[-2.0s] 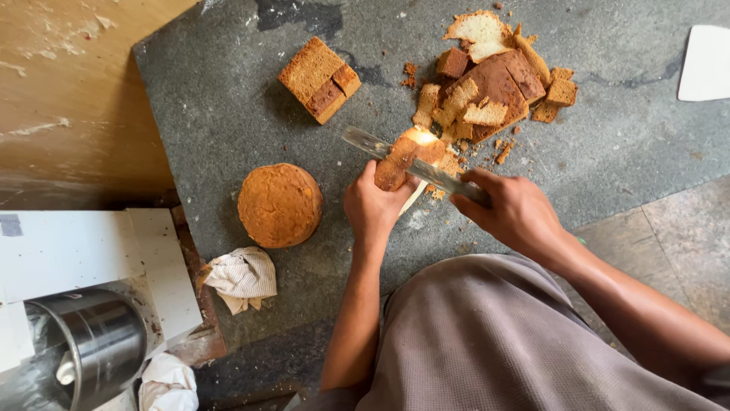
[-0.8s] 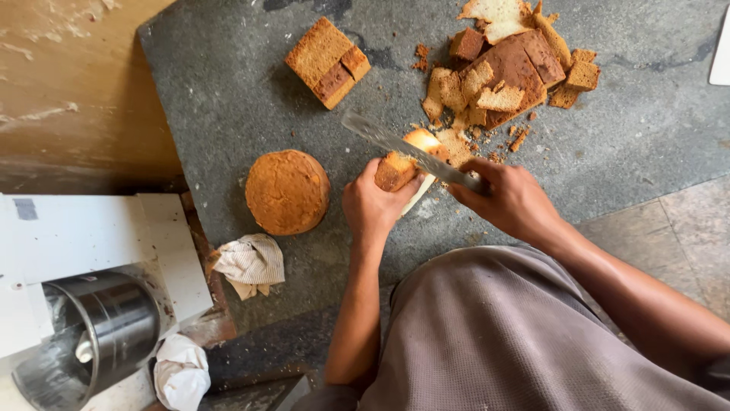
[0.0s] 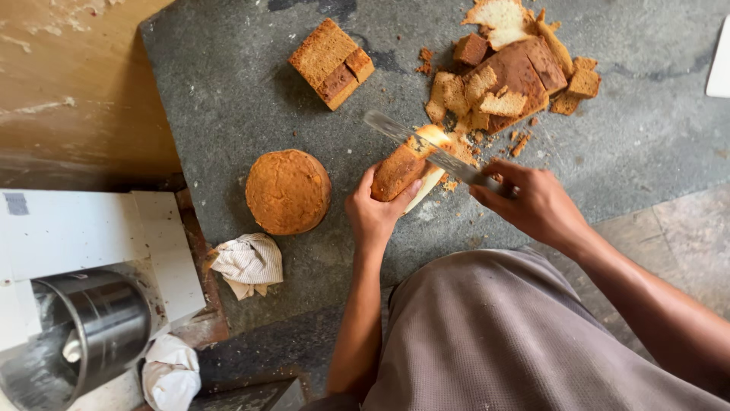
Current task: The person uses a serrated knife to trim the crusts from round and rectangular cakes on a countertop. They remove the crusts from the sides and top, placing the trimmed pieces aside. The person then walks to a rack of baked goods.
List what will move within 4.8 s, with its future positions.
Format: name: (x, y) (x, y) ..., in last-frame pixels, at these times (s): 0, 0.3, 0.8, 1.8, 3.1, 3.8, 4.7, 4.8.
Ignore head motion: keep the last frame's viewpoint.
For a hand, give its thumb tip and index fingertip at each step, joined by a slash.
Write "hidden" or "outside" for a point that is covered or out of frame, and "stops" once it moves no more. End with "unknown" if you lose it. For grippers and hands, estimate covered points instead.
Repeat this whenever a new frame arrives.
serrated knife with green handle: (445, 160) (430, 151) (442, 157) (433, 152) (414, 157) (418, 163) (430, 152) (448, 160)
round cake with pale trimmed sides: (408, 169) (416, 168) (421, 159) (416, 155) (395, 180) (398, 182) (398, 175) (399, 175)
left hand: (418, 183)/(390, 162) (427, 178)/(399, 160) (437, 166)/(404, 153) (428, 174)/(396, 156) (419, 186)/(387, 182) (429, 185)/(395, 187) (422, 179)/(390, 175) (422, 180)/(390, 173)
right hand: (473, 191)/(476, 177) (461, 180)/(462, 166) (474, 191)/(480, 177) (467, 182)/(467, 174) (451, 195)/(460, 186) (454, 198)/(459, 185) (465, 187)/(473, 173) (480, 194)/(487, 181)

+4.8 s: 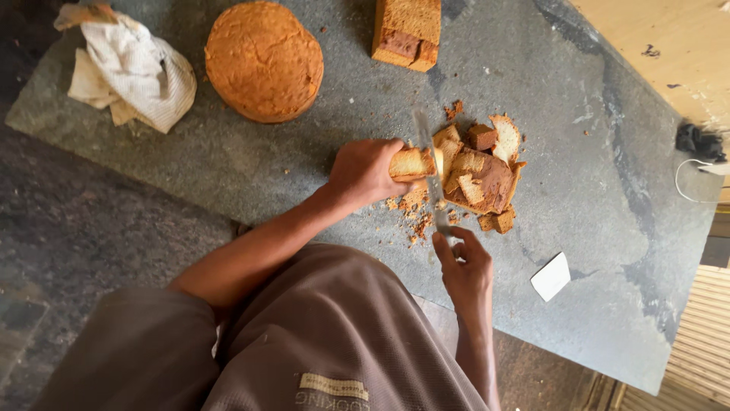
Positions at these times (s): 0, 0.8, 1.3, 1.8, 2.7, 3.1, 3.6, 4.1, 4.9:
serrated knife with green handle: (437, 192) (437, 174) (431, 178) (480, 208) (424, 186) (424, 202) (433, 201) (443, 199) (415, 207)
round cake with pale trimmed sides: (405, 167) (413, 179) (399, 167) (375, 164) (312, 159) (366, 156) (373, 169) (400, 173) (364, 178)
strip of side crust: hidden hidden (442, 168) (439, 191) (430, 185) (443, 169) stops
left hand: (417, 188)/(399, 158) (425, 208)/(415, 163) (418, 189)/(408, 157) (372, 181)/(365, 144) (271, 143)/(293, 133) (350, 156)/(325, 113) (372, 141)/(351, 132) (420, 175)/(409, 137) (377, 186)/(362, 137)
right hand: (437, 235)/(442, 229) (438, 217)/(446, 212) (434, 225)/(443, 217) (468, 230)/(469, 220) (424, 221)/(422, 219) (421, 234)/(426, 231) (418, 236)/(434, 223) (447, 230)/(456, 202) (415, 229)/(418, 211)

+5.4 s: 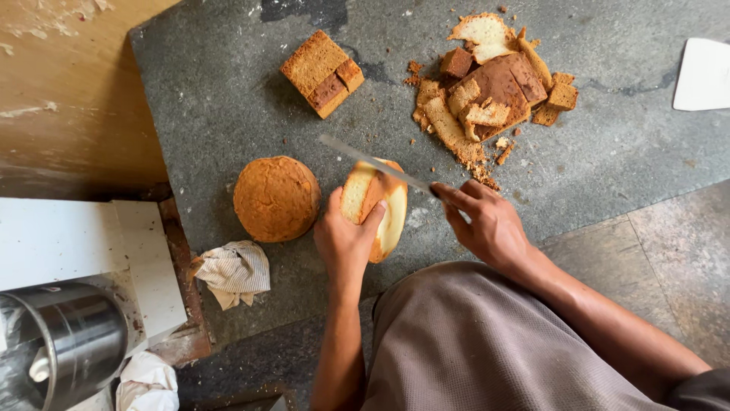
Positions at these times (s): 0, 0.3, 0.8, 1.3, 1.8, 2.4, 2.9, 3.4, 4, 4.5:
serrated knife with green handle: (416, 183) (415, 180) (419, 188) (400, 187) (395, 180) (390, 196) (437, 202) (441, 205) (381, 189) (381, 189)
round cake with pale trimmed sides: (374, 210) (368, 205) (340, 224) (266, 192) (216, 123) (225, 152) stops
round golden-brown cake: (276, 199) (276, 199) (276, 199) (276, 199) (276, 199) (297, 196) (359, 186) (378, 191) (419, 200) (446, 199)
brown baking paper liner: hidden hidden hidden hidden hidden hidden hidden (378, 190) (428, 181) (467, 174)
left hand: (384, 203)/(348, 187) (381, 207)/(340, 193) (360, 224)/(319, 210) (265, 193)/(262, 184) (207, 117)/(208, 128) (279, 183)/(261, 194) (375, 187)/(345, 172) (336, 217)/(323, 215) (437, 218)/(395, 188) (488, 225)/(445, 190)
right hand: (448, 208)/(437, 186) (449, 208)/(438, 185) (449, 213)/(456, 195) (442, 208)/(445, 183) (438, 201)/(448, 179) (427, 200)/(432, 179) (456, 189)/(455, 174) (451, 186)/(455, 186) (446, 163)/(449, 151) (465, 201)/(463, 188)

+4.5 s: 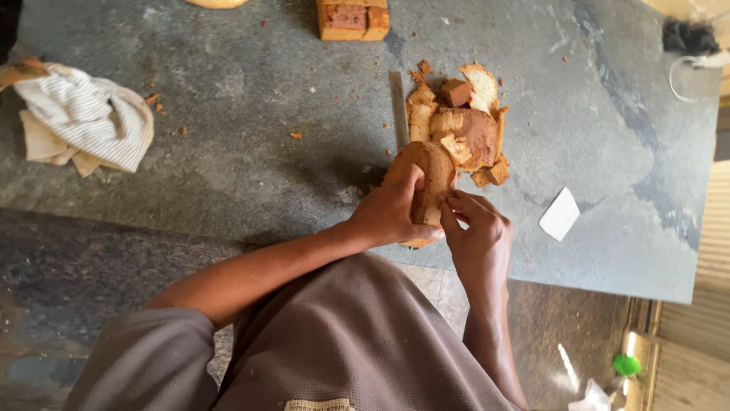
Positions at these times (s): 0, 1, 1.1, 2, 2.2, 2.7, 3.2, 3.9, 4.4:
round golden-brown cake: (420, 192) (410, 192) (408, 191) (387, 171) (382, 174) (346, 161) (327, 154) (311, 136) (311, 136)
brown baking paper liner: (449, 183) (435, 189) (433, 182) (414, 175) (409, 173) (366, 164) (362, 165) (419, 189) hidden
left hand: (439, 234)/(419, 185) (421, 216)/(402, 151) (422, 225)/(402, 143) (401, 207)/(383, 134) (390, 209)/(367, 132) (339, 177)/(319, 133) (300, 140)/(285, 126) (401, 225)/(396, 148) (193, 47)/(131, 9)
right hand: (445, 203)/(449, 192) (450, 181)/(435, 181) (445, 178)/(430, 181) (421, 174)/(421, 172) (424, 166)/(422, 165) (383, 158)/(375, 163) (410, 171)/(407, 171) (476, 158)/(467, 164) (439, 174)/(437, 171)

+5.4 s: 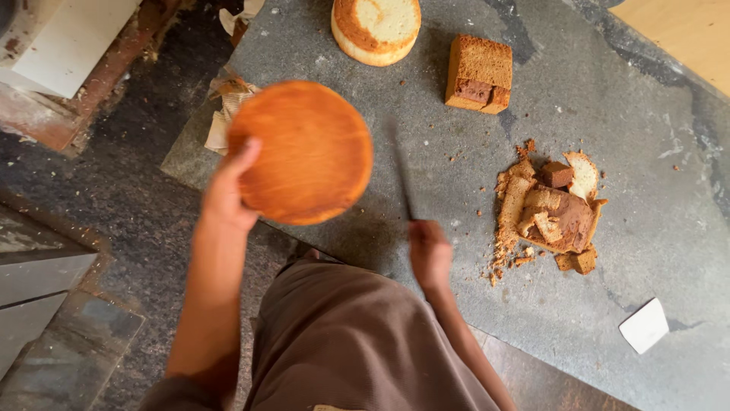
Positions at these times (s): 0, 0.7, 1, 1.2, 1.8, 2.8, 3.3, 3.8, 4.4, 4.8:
serrated knife with green handle: (408, 205) (516, 235) (529, 209) (489, 226) (489, 237) (480, 237) (473, 209) (466, 206) (462, 240) (505, 227)
round golden-brown cake: (300, 152) (439, 176) (455, 190) (455, 191) (455, 189) (446, 194) (448, 193) (448, 189) (447, 192) (451, 197)
left hand: (251, 145)/(259, 135) (448, 230)/(458, 193) (478, 205)/(471, 182) (485, 191)/(482, 152) (478, 192)/(475, 155) (476, 194)/(474, 160) (477, 192)/(474, 159) (434, 166)/(420, 148) stops
right hand: (414, 227)/(412, 224) (510, 256)/(512, 254) (517, 248)/(529, 236) (489, 253)/(479, 268) (492, 255)/(478, 282) (482, 254)/(470, 282) (474, 231)/(464, 258) (471, 233)/(461, 265) (466, 256)/(460, 291) (502, 245)/(491, 273)

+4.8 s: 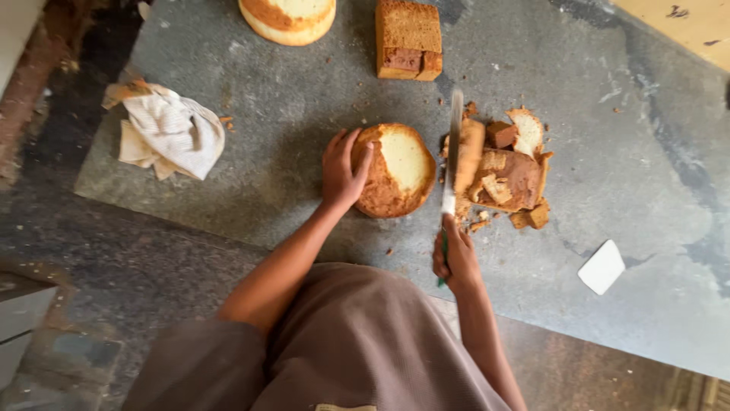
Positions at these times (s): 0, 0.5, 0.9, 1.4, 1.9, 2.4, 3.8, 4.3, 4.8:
serrated knife with green handle: (449, 192) (434, 206) (429, 194) (424, 206) (410, 213) (403, 212) (408, 205) (472, 214) (472, 197)
round golden-brown cake: (390, 170) (387, 164) (388, 163) (394, 163) (394, 164) (392, 165) (393, 166) (404, 169) (407, 164)
broad slice of top crust: (469, 154) (468, 144) (468, 144) (468, 144) (468, 144) (468, 144) (468, 144) (468, 144) (482, 136)
small crumbly slice of crust: hidden hidden hidden hidden hidden hidden (409, 152) (504, 184) (504, 178)
left hand: (369, 143)/(356, 126) (370, 142)/(357, 125) (368, 141)/(356, 124) (369, 140)/(359, 122) (369, 143)/(360, 125) (363, 148)/(355, 126) (359, 155)/(352, 133) (450, 207)/(441, 162) (436, 195)/(426, 149)
right hand: (448, 211)/(440, 241) (438, 224)/(431, 255) (432, 217)/(426, 250) (428, 225)/(424, 261) (418, 237)/(412, 269) (409, 236)/(405, 271) (413, 229)/(403, 257) (469, 246)/(452, 271) (471, 231)/(455, 253)

